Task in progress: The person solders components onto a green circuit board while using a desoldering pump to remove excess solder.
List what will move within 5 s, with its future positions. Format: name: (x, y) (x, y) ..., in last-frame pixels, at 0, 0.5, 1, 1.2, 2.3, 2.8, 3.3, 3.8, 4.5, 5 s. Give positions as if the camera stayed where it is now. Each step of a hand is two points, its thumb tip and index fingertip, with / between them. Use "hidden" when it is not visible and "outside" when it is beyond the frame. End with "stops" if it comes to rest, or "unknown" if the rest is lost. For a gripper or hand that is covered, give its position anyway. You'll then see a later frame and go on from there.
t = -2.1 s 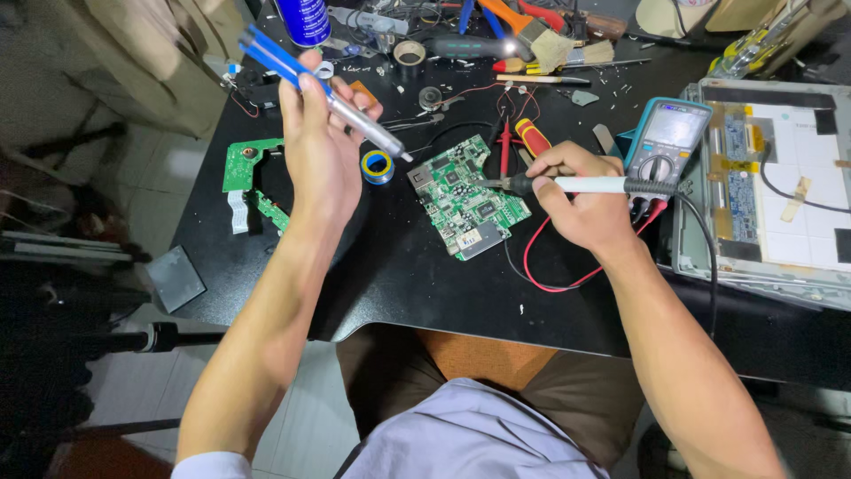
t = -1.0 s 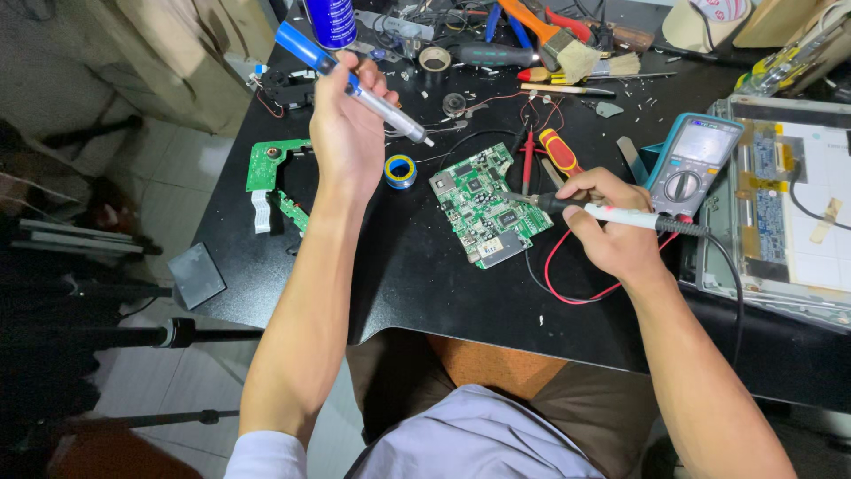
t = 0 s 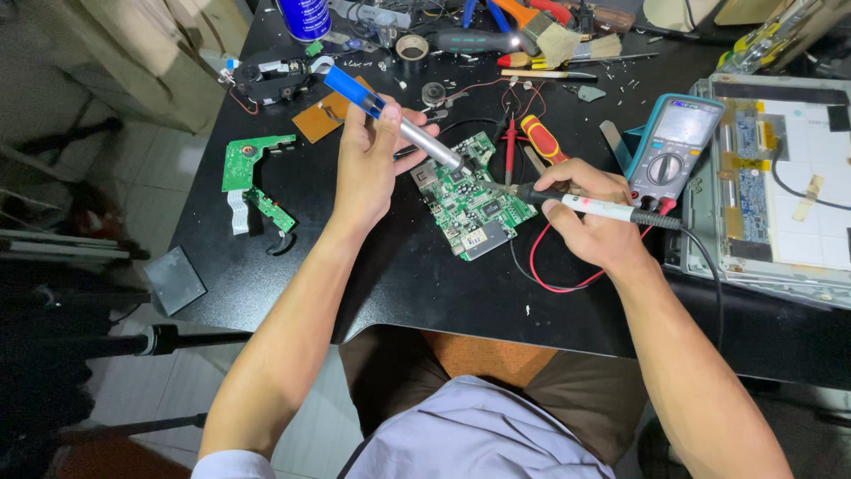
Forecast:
blue and silver desoldering pump: (396, 120) (399, 128) (401, 131) (397, 139) (335, 65) (318, 66) (319, 69) (315, 72) (345, 86) (301, 83)
white-handled soldering iron: (564, 201) (564, 200) (563, 199) (563, 199) (582, 193) (579, 191) (578, 190) (578, 191) (540, 149) (461, 108)
left hand: (391, 106)/(395, 107) (393, 114)/(397, 116) (396, 117)/(400, 120) (392, 125)/(394, 127) (267, 25)/(332, 26) (289, 38)/(314, 58) (308, 49)/(320, 59) (300, 49)/(315, 63) (300, 61)/(306, 73) (250, 67)/(257, 73)
right hand: (547, 206)/(548, 188) (548, 205)/(549, 188) (548, 205)/(547, 186) (548, 202)/(547, 186) (569, 190)/(564, 175) (568, 190)/(564, 172) (566, 190)/(560, 173) (566, 191)/(562, 173) (503, 159)/(509, 136) (423, 114)/(431, 96)

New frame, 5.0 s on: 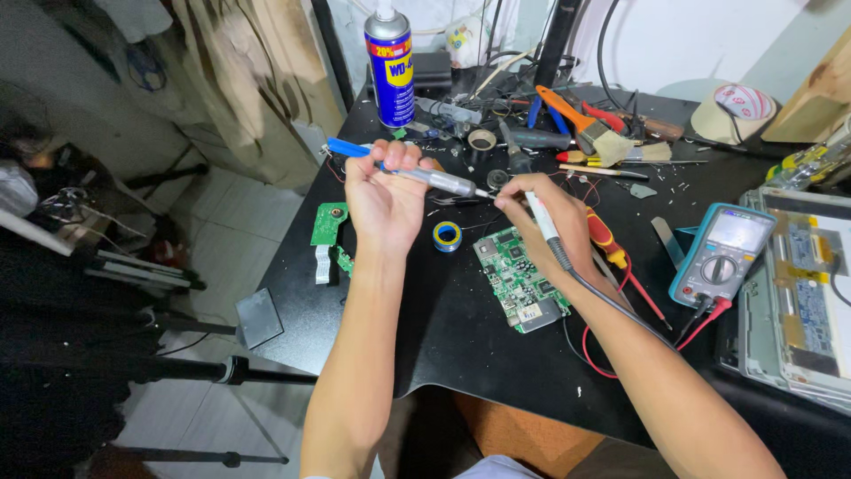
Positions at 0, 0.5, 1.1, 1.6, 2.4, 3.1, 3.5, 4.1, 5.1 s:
blue and silver desoldering pump: (408, 170) (405, 162) (454, 175) (445, 180) (489, 224) (483, 221) (482, 224) (458, 212) (448, 204)
white-handled soldering iron: (535, 205) (531, 195) (622, 227) (638, 265) (571, 277) (651, 261) (641, 249) (631, 253) (637, 259)
large green circuit board: (524, 277) (524, 277) (524, 277) (524, 277) (528, 281) (566, 246) (550, 252) (538, 262) (538, 262)
blue and yellow solder wire spool: (447, 236) (447, 236) (447, 236) (447, 236) hidden hidden hidden hidden (462, 209)
left hand: (373, 154)/(377, 159) (359, 147)/(384, 151) (437, 152)/(454, 142) (423, 152)/(445, 148) (507, 260)/(494, 216) (517, 213)/(506, 233) (514, 237)/(504, 236) (482, 230)/(469, 215) (460, 227)/(467, 207)
right hand: (501, 206)/(510, 192) (503, 197)/(506, 181) (602, 222)/(599, 197) (626, 255)/(626, 249) (525, 328)/(553, 273) (602, 259)/(627, 244) (592, 248)/(621, 227) (608, 248)/(616, 220) (628, 248)/(626, 250)

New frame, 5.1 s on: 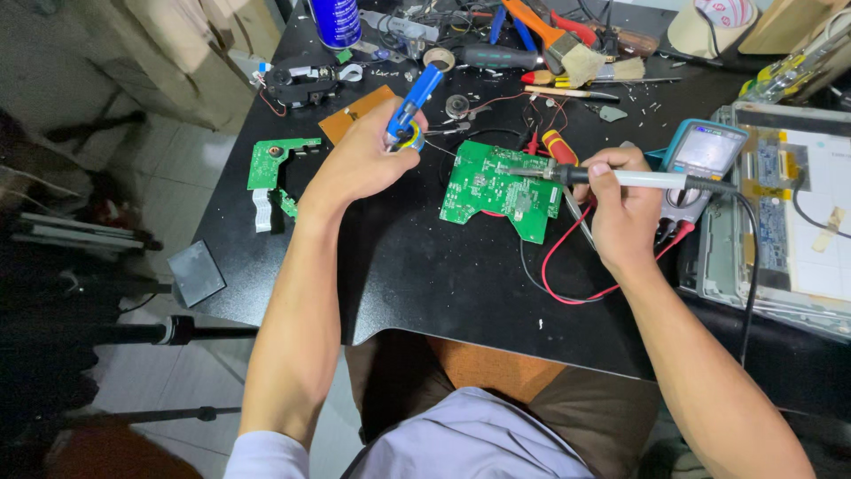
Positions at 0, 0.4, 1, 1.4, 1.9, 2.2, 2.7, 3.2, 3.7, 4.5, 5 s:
blue and silver desoldering pump: (396, 132) (418, 146) (431, 164) (439, 170) (439, 171) (441, 171) (442, 172) (443, 171) (439, 170) (430, 166) (431, 166)
white-handled soldering iron: (605, 177) (604, 182) (601, 183) (603, 184) (598, 186) (595, 189) (594, 188) (593, 187) (592, 188) (613, 132) (581, 144)
blue and yellow solder wire spool: (411, 136) (425, 153) hidden hidden hidden hidden hidden hidden hidden hidden hidden
left hand: (412, 157)/(418, 133) (441, 165)/(436, 153) (439, 178)/(444, 161) (453, 184)/(452, 165) (452, 186)/(454, 165) (451, 188)/(454, 166) (452, 188)/(455, 165) (453, 187)/(456, 167) (451, 186)/(455, 164) (441, 181)/(445, 167) (440, 180)/(445, 163)
right hand: (595, 165)/(594, 167) (593, 172)/(589, 174) (591, 172)/(586, 176) (590, 173)/(582, 177) (583, 176)/(577, 182) (581, 178)/(575, 183) (579, 179)/(573, 183) (580, 178)/(574, 182) (580, 179)/(572, 182) (614, 118)/(596, 131) (579, 131)/(570, 142)

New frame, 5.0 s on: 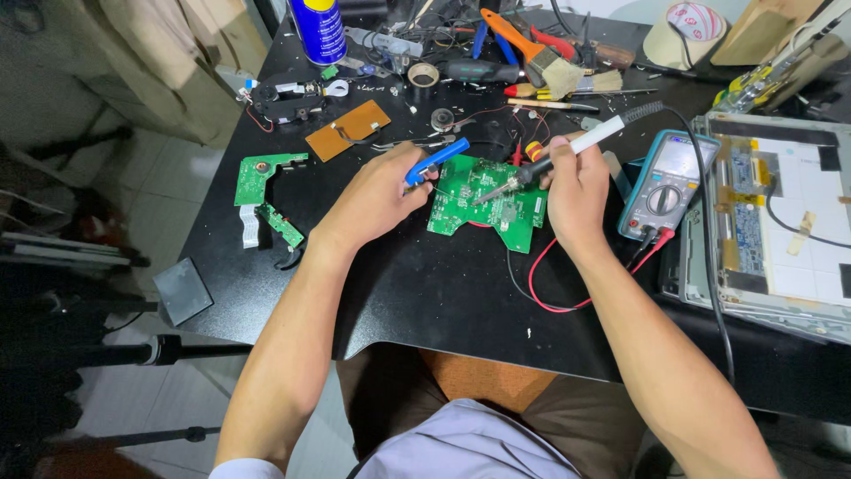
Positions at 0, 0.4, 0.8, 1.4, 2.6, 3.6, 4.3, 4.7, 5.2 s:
blue and silver desoldering pump: (415, 176) (417, 176) (420, 176) (417, 174) (383, 121) (393, 147) (399, 174) (402, 177) (409, 185)
left hand: (425, 190)/(429, 173) (432, 191)/(430, 173) (434, 192)/(433, 174) (435, 189)/(423, 172) (373, 109)/(393, 93) (388, 146)/(383, 128) (395, 173)/(388, 155) (400, 176)/(393, 158) (414, 186)/(405, 172)

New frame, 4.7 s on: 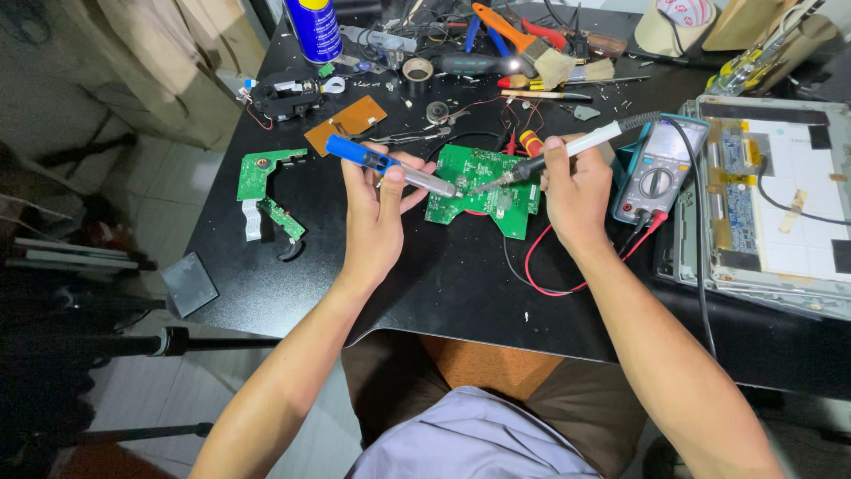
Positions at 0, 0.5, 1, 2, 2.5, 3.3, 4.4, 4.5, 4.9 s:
blue and silver desoldering pump: (395, 168) (402, 175) (409, 183) (347, 108) (332, 119) (388, 140) (403, 180) stops
left hand: (393, 166)/(386, 150) (407, 175)/(398, 163) (421, 184)/(407, 170) (272, 67)/(345, 103) (315, 101)/(329, 114) (382, 140)/(380, 121) (407, 183)/(399, 166) (409, 184)/(401, 167) (416, 188)/(403, 173)

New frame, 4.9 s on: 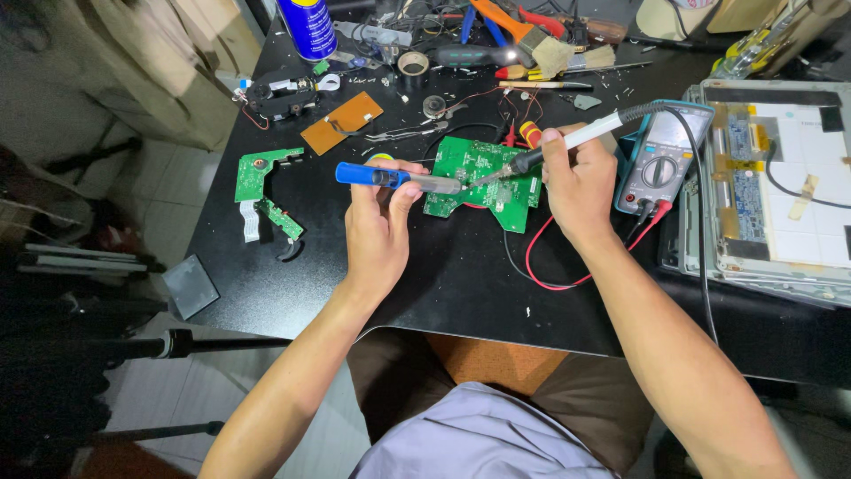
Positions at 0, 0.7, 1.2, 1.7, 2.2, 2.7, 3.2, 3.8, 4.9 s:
blue and silver desoldering pump: (403, 180) (415, 185) (375, 129) (352, 109) (328, 110) (352, 103) (389, 165) (407, 178) (408, 152)
white-handled soldering iron: (556, 145) (557, 144) (573, 141) (564, 145) (560, 146) (559, 146) (557, 144) (556, 145) (572, 140)
left hand: (412, 184)/(399, 169) (427, 188)/(415, 176) (379, 128)/(376, 100) (271, 70)/(345, 103) (310, 96)/(321, 103) (349, 97)/(353, 73) (395, 169)/(389, 151) (421, 185)/(408, 168) (419, 152)/(412, 136)
right hand: (548, 133)/(545, 145) (548, 134)/(544, 145) (569, 124)/(564, 136) (559, 130)/(556, 144) (553, 131)/(552, 142) (551, 132)/(549, 144) (549, 131)/(547, 143) (547, 131)/(547, 144) (568, 125)/(563, 138)

